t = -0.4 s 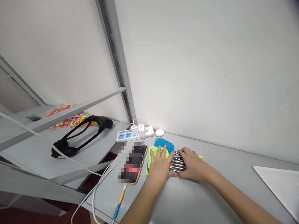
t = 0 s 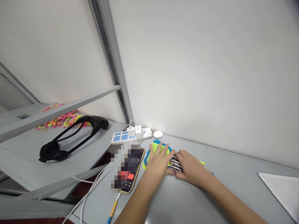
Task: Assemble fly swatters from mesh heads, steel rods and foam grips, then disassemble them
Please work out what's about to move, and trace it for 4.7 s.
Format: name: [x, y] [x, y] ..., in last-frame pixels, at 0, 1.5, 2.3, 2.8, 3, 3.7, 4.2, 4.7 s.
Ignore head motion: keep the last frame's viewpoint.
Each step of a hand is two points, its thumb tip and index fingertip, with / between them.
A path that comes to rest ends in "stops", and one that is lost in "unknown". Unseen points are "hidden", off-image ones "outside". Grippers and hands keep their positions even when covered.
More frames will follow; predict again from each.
neon green mesh head: [159, 149] [160, 148] [160, 145] [163, 147] [163, 147] [163, 147] [186, 132] [195, 192]
blue mesh head: hidden [154, 155] [154, 152] [159, 149] stops
steel rod: hidden hidden hidden [181, 154] [181, 154] [180, 155] [203, 155] hidden
left hand: [175, 174]/[175, 152] [191, 175]/[180, 155] [194, 167]/[187, 149] [204, 193]/[202, 192] [202, 185]/[198, 190] [198, 180]/[193, 185] [192, 174]/[189, 179] [183, 164]/[183, 168]
right hand: [176, 170]/[176, 161] [190, 174]/[190, 162] [194, 165]/[193, 152] [206, 187]/[203, 187] [214, 182]/[210, 182] [179, 148]/[178, 149] [194, 147]/[195, 149] [214, 201]/[207, 197]

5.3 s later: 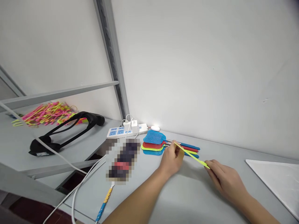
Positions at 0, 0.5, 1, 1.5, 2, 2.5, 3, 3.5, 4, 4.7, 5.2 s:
neon green mesh head: [189, 154] [195, 153] [196, 158] [202, 161] [194, 157] [201, 147] [195, 150] [181, 161] [156, 188] [142, 169] [141, 170]
steel rod: hidden hidden [225, 165] [229, 165] [222, 163] [225, 164] [227, 158] [238, 161] [200, 182] [202, 183] [197, 179]
neon green foam grip: hidden hidden [270, 175] [266, 176] [262, 175] [265, 189] [273, 171] [284, 180] [237, 184] [237, 184] [230, 181]
left hand: [181, 151]/[181, 151] [192, 148]/[188, 138] [188, 145]/[189, 142] [194, 148]/[197, 151] [187, 147]/[189, 148] [198, 147]/[195, 141] [191, 148]/[189, 138] [181, 156]/[181, 147] [171, 208]/[175, 197] [156, 176]/[156, 172] [188, 178]/[184, 172]
right hand: [209, 169]/[205, 167] [211, 171]/[211, 175] [223, 164]/[215, 160] [221, 162]/[219, 159] [217, 164]/[214, 161] [221, 164]/[219, 168] [223, 159]/[219, 159] [229, 160]/[231, 162] [199, 183]/[202, 186] [199, 185]/[201, 186] [196, 181]/[196, 182]

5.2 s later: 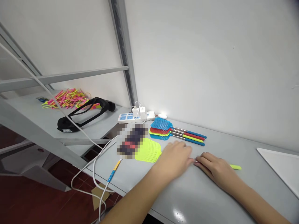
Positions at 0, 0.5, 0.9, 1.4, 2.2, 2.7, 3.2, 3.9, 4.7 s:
steel rod: [200, 162] [200, 157] [198, 157] [199, 160] [202, 150] [205, 147] hidden hidden [190, 148]
neon green foam grip: [234, 167] hidden hidden hidden [212, 154] [216, 153] [217, 159] [219, 168] [189, 160]
left hand: [192, 160]/[188, 155] [197, 162]/[190, 161] [174, 165]/[171, 149] [158, 156]/[166, 153] [194, 150]/[190, 153] [191, 148]/[190, 154] [204, 166]/[203, 167] [203, 166]/[201, 166] [176, 146]/[177, 150]
right hand: [199, 164]/[199, 165] [200, 162]/[200, 162] [201, 163]/[199, 161] [202, 163]/[199, 162] [208, 157]/[209, 158] [210, 157]/[212, 159] [211, 165]/[213, 178] [219, 174]/[231, 182] [195, 165]/[187, 161]

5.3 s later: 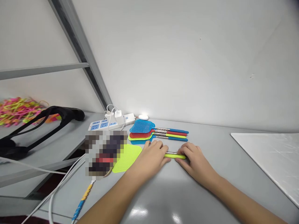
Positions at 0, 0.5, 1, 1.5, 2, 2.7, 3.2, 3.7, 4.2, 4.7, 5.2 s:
neon green mesh head: [127, 158] [127, 158] [127, 158] [127, 158] [127, 158] [127, 158] [127, 158] [133, 164] [131, 162] [127, 161] [127, 161]
blue mesh head: [142, 128] [142, 128] [141, 132] [155, 127] [166, 175] [147, 179] [136, 169] [131, 169] [126, 164] [124, 161] [124, 161]
steel rod: [171, 152] [169, 145] stops
neon green foam grip: [175, 156] [168, 163] stops
steel rod: [162, 129] [162, 129] [158, 131] [182, 140] [203, 175] [183, 198] [166, 182] [160, 177] [150, 166] [158, 162] [213, 143]
blue foam grip: [179, 131] [179, 131] [194, 142] [224, 166] [282, 189] [207, 158] [189, 154] [187, 155] [180, 155] [195, 155] [201, 146]
left hand: [170, 158]/[167, 156] [171, 161]/[168, 156] [176, 156]/[171, 156] [150, 146]/[128, 118] [147, 163]/[144, 184] [129, 177]/[140, 172] [136, 206]/[141, 198] [135, 185]/[138, 171] [134, 177]/[138, 166] [148, 171]/[150, 158] [205, 151]/[197, 151]
right hand: [179, 158]/[179, 157] [178, 139]/[176, 141] [154, 129]/[155, 132] [175, 138]/[176, 147] [214, 183]/[201, 180] [180, 183]/[160, 175] [163, 173]/[150, 166] [154, 173]/[148, 167] [147, 164]/[149, 167] [155, 159]/[154, 161] [225, 121]/[214, 131]

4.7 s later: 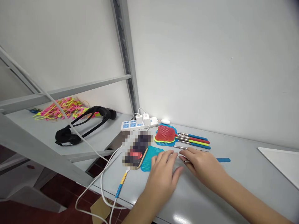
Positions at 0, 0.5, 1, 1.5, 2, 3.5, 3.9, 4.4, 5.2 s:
steel rod: [183, 148] [183, 148] [183, 148] [183, 148] [183, 148] [183, 148] [183, 148] [183, 148] [198, 148]
steel rod: [186, 161] [244, 150] [251, 148] [259, 145] [266, 143] [216, 151] [202, 151] stops
blue foam grip: [222, 160] [229, 153] [209, 147] [202, 149] [193, 151] [205, 164] [205, 164] [205, 164] [208, 167]
left hand: [179, 167]/[179, 156] [234, 157]/[224, 156] [209, 148]/[205, 148] [220, 160]/[206, 159] [195, 150]/[185, 159] [202, 151]/[201, 145] [193, 150]/[190, 152] [197, 150]/[194, 148] [206, 164]/[202, 150]
right hand: [184, 157]/[182, 159] [256, 131]/[245, 139] [213, 151]/[212, 153] [222, 165]/[227, 181] [276, 153]/[288, 161] [219, 147]/[220, 154] [213, 154]/[212, 154] [212, 153]/[212, 153] [211, 158]/[208, 150]

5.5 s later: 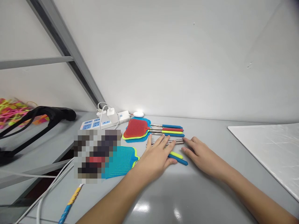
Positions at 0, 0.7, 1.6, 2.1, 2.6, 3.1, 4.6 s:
steel rod: [172, 141] [172, 139] [172, 139] [174, 141] [173, 144] [174, 147] [174, 149]
steel rod: [175, 143] [173, 142] [173, 142] [176, 143] [174, 147] [176, 149] [174, 153]
left hand: [178, 161]/[177, 143] [176, 161]/[173, 156] [177, 164]/[176, 144] [179, 167]/[176, 143] [176, 163]/[175, 142] [176, 162]/[175, 150] [176, 156]/[171, 148]
right hand: [184, 147]/[181, 141] [185, 161]/[189, 157] [184, 156]/[188, 156] [185, 144]/[183, 144] [184, 146]/[182, 146] [188, 147]/[184, 145] [155, 129]/[155, 129]

